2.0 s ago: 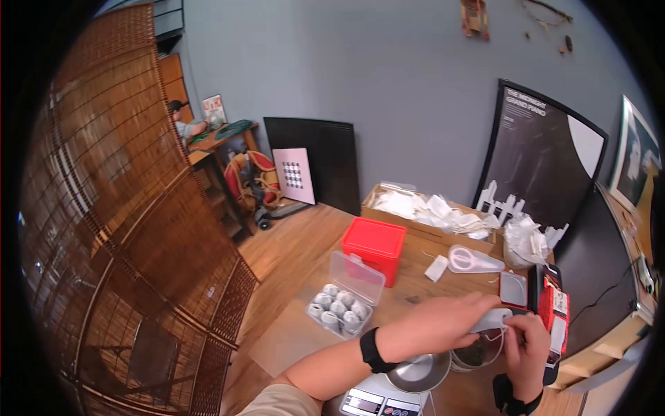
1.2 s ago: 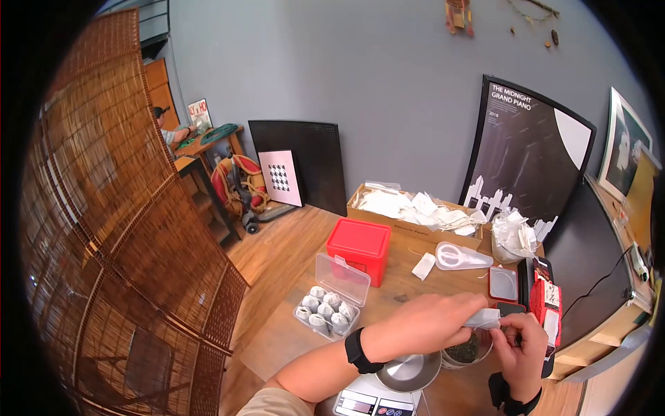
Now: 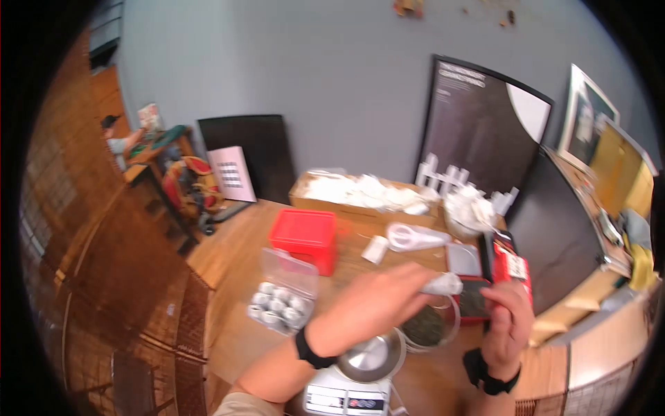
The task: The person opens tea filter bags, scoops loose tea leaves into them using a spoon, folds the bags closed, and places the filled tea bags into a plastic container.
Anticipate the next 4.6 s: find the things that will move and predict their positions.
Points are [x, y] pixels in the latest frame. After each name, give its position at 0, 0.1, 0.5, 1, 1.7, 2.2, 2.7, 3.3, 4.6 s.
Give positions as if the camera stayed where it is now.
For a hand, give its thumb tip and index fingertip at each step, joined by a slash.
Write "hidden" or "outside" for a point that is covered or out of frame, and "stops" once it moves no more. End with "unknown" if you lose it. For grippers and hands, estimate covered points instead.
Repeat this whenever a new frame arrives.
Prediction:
white drawstring tea filter bag: [443, 284] [443, 290] [438, 284] [439, 285] [440, 286] [439, 283] [433, 277] [423, 285] [426, 290]
metal spoon: hidden hidden hidden hidden [453, 308] [453, 305] [450, 307] [482, 289] [485, 295]
left hand: [428, 299]/[433, 276] [425, 299]/[434, 279] [420, 295]/[429, 276] [425, 297]/[430, 277] [424, 299]/[429, 278] [424, 299]/[426, 276] [422, 293]/[421, 272] [411, 296]/[409, 280] [415, 304]/[424, 277]
right hand: [494, 307]/[485, 291] [490, 300]/[483, 291] [481, 295]/[482, 292] [450, 301]/[457, 302] [451, 301]/[447, 306] [455, 291]/[448, 305] [466, 280]/[456, 294] [526, 260]/[510, 272] [511, 296]/[508, 295]

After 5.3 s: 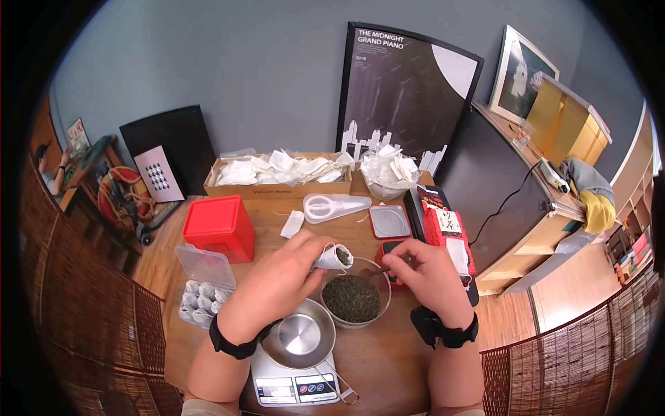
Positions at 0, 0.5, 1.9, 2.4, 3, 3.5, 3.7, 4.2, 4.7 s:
white drawstring tea filter bag: [334, 258] [324, 252] [348, 277] [350, 277] [348, 281] stops
metal spoon: [382, 270] [372, 281] [367, 316] stops
left hand: [323, 272]/[330, 246] [321, 273]/[328, 253] [336, 293]/[346, 262] [336, 293]/[344, 265] unknown
right hand: [391, 257]/[394, 259] [377, 278]/[382, 273] [368, 288]/[375, 281] [375, 289]/[380, 280] [366, 300]/[365, 285] [366, 299]/[366, 286] [365, 299]/[364, 283] [364, 303]/[364, 281] [365, 304]/[365, 287]

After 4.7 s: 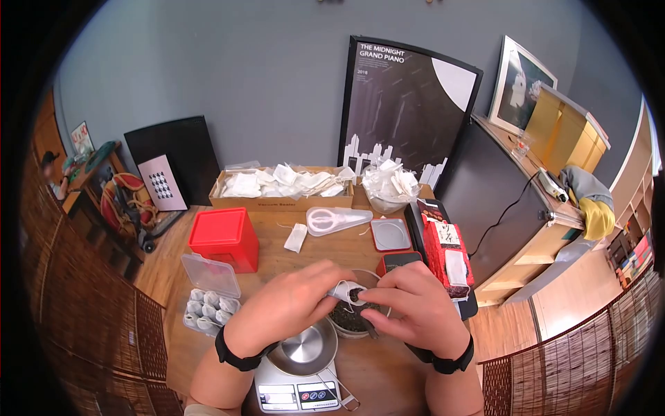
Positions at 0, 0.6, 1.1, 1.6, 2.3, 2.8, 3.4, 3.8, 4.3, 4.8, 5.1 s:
white drawstring tea filter bag: [348, 292] [350, 292] [377, 305] [356, 317] [360, 319] [357, 315] [363, 312] [354, 306] [343, 293] [331, 275] [334, 278]
left hand: [333, 301]/[349, 278] [342, 307]/[354, 277] [337, 308]/[340, 279] [362, 340]/[364, 297] [345, 310]/[347, 300] [359, 320]/[355, 298] [352, 314]/[352, 300] [359, 324]/[356, 298] [333, 302]/[341, 278] [332, 294]/[324, 268] [331, 297]/[325, 268]
right hand: [366, 312]/[366, 296] [365, 310]/[367, 294] [392, 308]/[400, 298] [375, 328]/[381, 318] [376, 317]/[383, 308] [372, 323]/[377, 313] [373, 314]/[376, 296] [372, 312]/[375, 293] [381, 309]/[386, 298] [363, 328]/[368, 308] [363, 338]/[369, 319]

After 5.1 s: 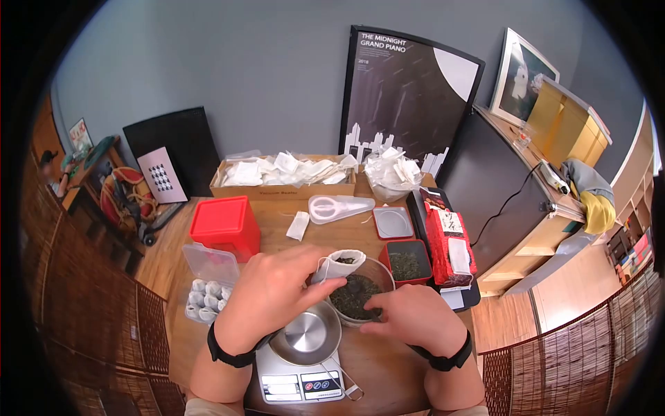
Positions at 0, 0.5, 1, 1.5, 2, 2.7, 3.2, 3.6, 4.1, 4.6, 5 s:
metal spoon: [368, 308] [376, 300] [381, 289] [383, 282] [403, 278] [428, 270] [435, 268] [432, 268] [454, 264] stops
left hand: [336, 285]/[330, 255] [343, 283]/[332, 258] [342, 282]/[333, 257] [334, 278]/[332, 256] [325, 274]/[332, 254] [321, 281]/[327, 262] [326, 284]/[331, 265] [330, 286]/[334, 267] [337, 286]/[338, 267] stops
right hand: [367, 327]/[373, 307] [389, 302]/[387, 295] [394, 287]/[387, 285] [399, 277]/[392, 280] [416, 269]/[408, 272] [449, 261]/[439, 264] [450, 260]/[439, 261] [446, 262]/[437, 262] [424, 272]/[424, 253] [430, 269]/[431, 253] [432, 273]/[431, 258]

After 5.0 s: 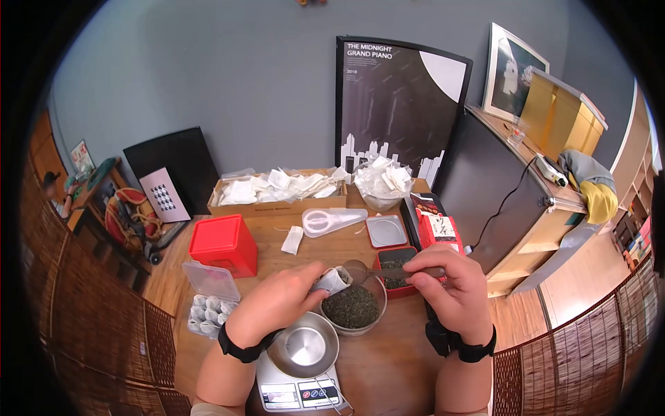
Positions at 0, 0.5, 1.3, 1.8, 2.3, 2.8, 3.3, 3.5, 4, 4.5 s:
white drawstring tea filter bag: [332, 281] [334, 282] [315, 265] [318, 281] [344, 294] [359, 317] [353, 310] [349, 312] [349, 306] [348, 306]
metal spoon: [391, 272] [393, 273] [363, 286] [362, 299] hidden hidden hidden hidden hidden hidden
left hand: [327, 296]/[323, 274] [327, 296]/[324, 274] [317, 286]/[320, 261] [321, 293]/[326, 266] [336, 311]/[346, 277] [349, 341]/[366, 290] [353, 325]/[349, 297] [352, 323]/[344, 295] [352, 325]/[350, 295] [351, 322]/[350, 294]
right hand: [411, 281]/[409, 266] [416, 281]/[413, 268] [368, 287]/[370, 279] [367, 304]/[369, 291] [357, 315]/[353, 298] [372, 323]/[365, 313] [374, 325]/[368, 307] [367, 330]/[363, 311] [370, 319]/[363, 307] [369, 318]/[362, 304]

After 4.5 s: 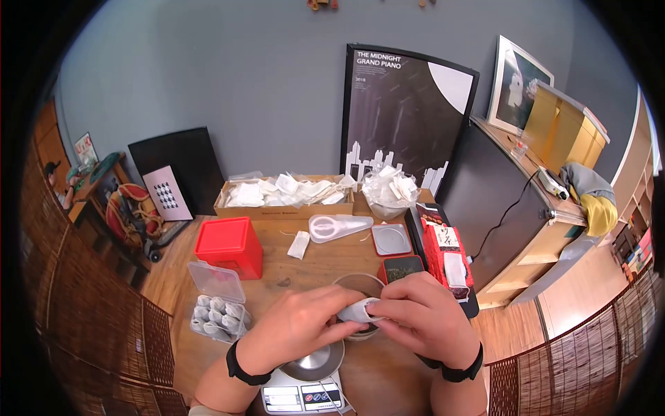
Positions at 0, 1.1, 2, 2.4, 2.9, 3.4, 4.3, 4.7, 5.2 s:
white drawstring tea filter bag: [359, 311] [362, 311] [338, 283] [342, 285] [337, 276] [334, 279] [341, 290] stops
metal spoon: hidden hidden hidden [371, 295] [374, 290] [391, 282] [397, 278] [398, 277] [393, 287]
left hand: [361, 327]/[361, 300] [356, 320]/[361, 294] [339, 300]/[328, 273] [338, 303]/[332, 276] [337, 294]/[329, 269] [332, 291]/[329, 269] [333, 302]/[331, 283] [337, 307]/[336, 284] [342, 304]/[340, 280]
right hand: [379, 323]/[374, 309] [380, 323]/[386, 310] [377, 319]/[374, 306] [376, 306]/[373, 297] [389, 290]/[381, 286] [419, 273]/[412, 269] [434, 268]/[425, 262] [429, 273]/[423, 261] [409, 296]/[405, 275]

